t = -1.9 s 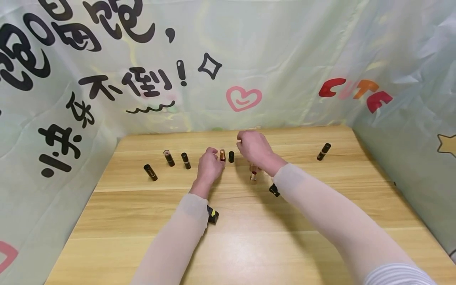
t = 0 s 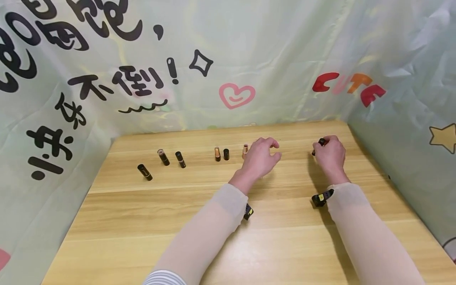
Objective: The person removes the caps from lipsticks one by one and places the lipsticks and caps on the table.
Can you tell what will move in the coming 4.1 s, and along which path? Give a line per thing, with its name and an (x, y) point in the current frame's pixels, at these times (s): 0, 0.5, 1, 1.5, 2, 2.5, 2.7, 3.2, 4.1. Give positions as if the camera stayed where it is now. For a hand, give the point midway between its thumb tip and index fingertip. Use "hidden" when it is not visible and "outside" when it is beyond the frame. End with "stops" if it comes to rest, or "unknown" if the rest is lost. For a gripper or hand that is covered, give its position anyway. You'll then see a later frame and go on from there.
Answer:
pink lipstick with black base: (315, 152) (300, 154) (275, 147) (254, 153) (240, 157) stops
black lipstick cap: (322, 142) (308, 144) (284, 135) (257, 144) (243, 147) stops
left hand: (284, 151) (282, 152) (277, 146) (261, 153) (250, 158) stops
right hand: (326, 140) (310, 143) (283, 135) (258, 143) (242, 150) stops

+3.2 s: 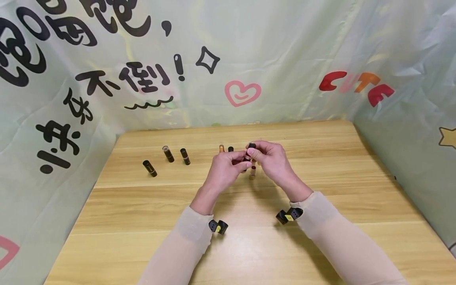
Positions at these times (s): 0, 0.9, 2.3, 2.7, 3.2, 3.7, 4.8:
pink lipstick with black base: (247, 158) (244, 158) (240, 156) (240, 155) (235, 151) (238, 148) (217, 155)
black lipstick cap: (252, 146) (249, 147) (245, 146) (246, 143) (243, 140) (242, 141) (237, 143)
left hand: (256, 159) (254, 159) (248, 157) (249, 157) (244, 154) (245, 151) (228, 152)
right hand: (251, 149) (248, 150) (243, 149) (243, 146) (240, 141) (244, 137) (240, 140)

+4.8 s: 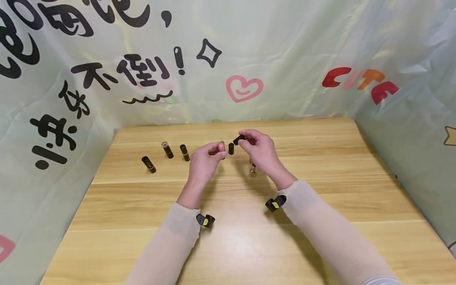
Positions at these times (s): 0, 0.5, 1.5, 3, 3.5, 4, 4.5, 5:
black lipstick cap: (239, 140) (232, 155) (232, 161) hidden hidden (233, 161) stops
left hand: (229, 149) (228, 157) (229, 159) (207, 156) (184, 155) (185, 155) (186, 155) (191, 152)
right hand: (241, 138) (235, 156) (239, 159) (233, 148) (206, 145) (187, 144) stops

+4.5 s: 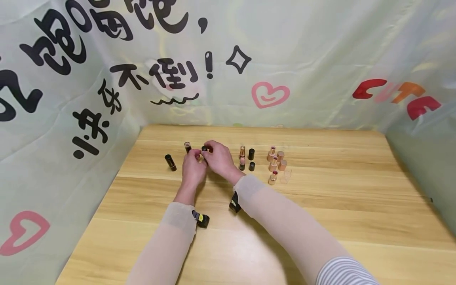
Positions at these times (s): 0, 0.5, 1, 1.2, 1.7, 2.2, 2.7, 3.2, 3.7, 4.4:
pink lipstick with black base: (202, 158) (206, 156) (225, 157) (235, 161) (250, 168) (255, 171) (258, 172) (257, 169) (259, 168) (237, 168)
black lipstick cap: (205, 149) (207, 146) (228, 146) (238, 151) (254, 158) (259, 163) (262, 162) (261, 160) (265, 154) (260, 163)
left hand: (206, 156) (212, 153) (232, 159) (241, 165) (257, 171) (263, 176) (266, 176) (265, 174) (268, 174) (244, 170)
right hand: (206, 147) (208, 145) (229, 146) (238, 152) (254, 156) (256, 165) (260, 165) (259, 162) (262, 156) (261, 162)

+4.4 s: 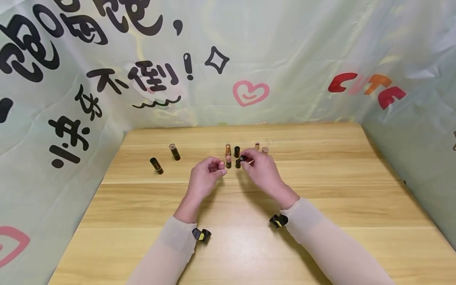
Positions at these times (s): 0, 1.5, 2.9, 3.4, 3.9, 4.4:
pink lipstick with black base: (222, 165) (226, 171) stops
black lipstick cap: (243, 159) (239, 176) stops
left hand: (228, 167) (233, 176) (222, 174) (204, 164) (179, 151) (176, 149)
right hand: (244, 159) (245, 176) (244, 169) (217, 151) (189, 145) (182, 146)

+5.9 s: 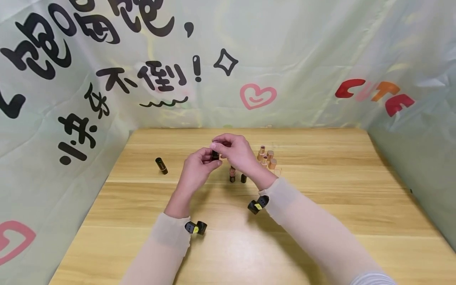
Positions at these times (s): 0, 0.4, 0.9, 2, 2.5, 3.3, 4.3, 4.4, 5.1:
red lipstick with black base: (215, 155) (227, 158) (233, 160) (236, 163) (227, 172) (230, 186) stops
translucent lipstick cap: (216, 145) (228, 148) (236, 150) (245, 146) (251, 165) (248, 189) stops
left hand: (223, 158) (235, 162) (242, 163) (242, 168) (233, 178) (237, 192) stops
right hand: (214, 143) (227, 152) (235, 152) (245, 147) (251, 168) (249, 193) stops

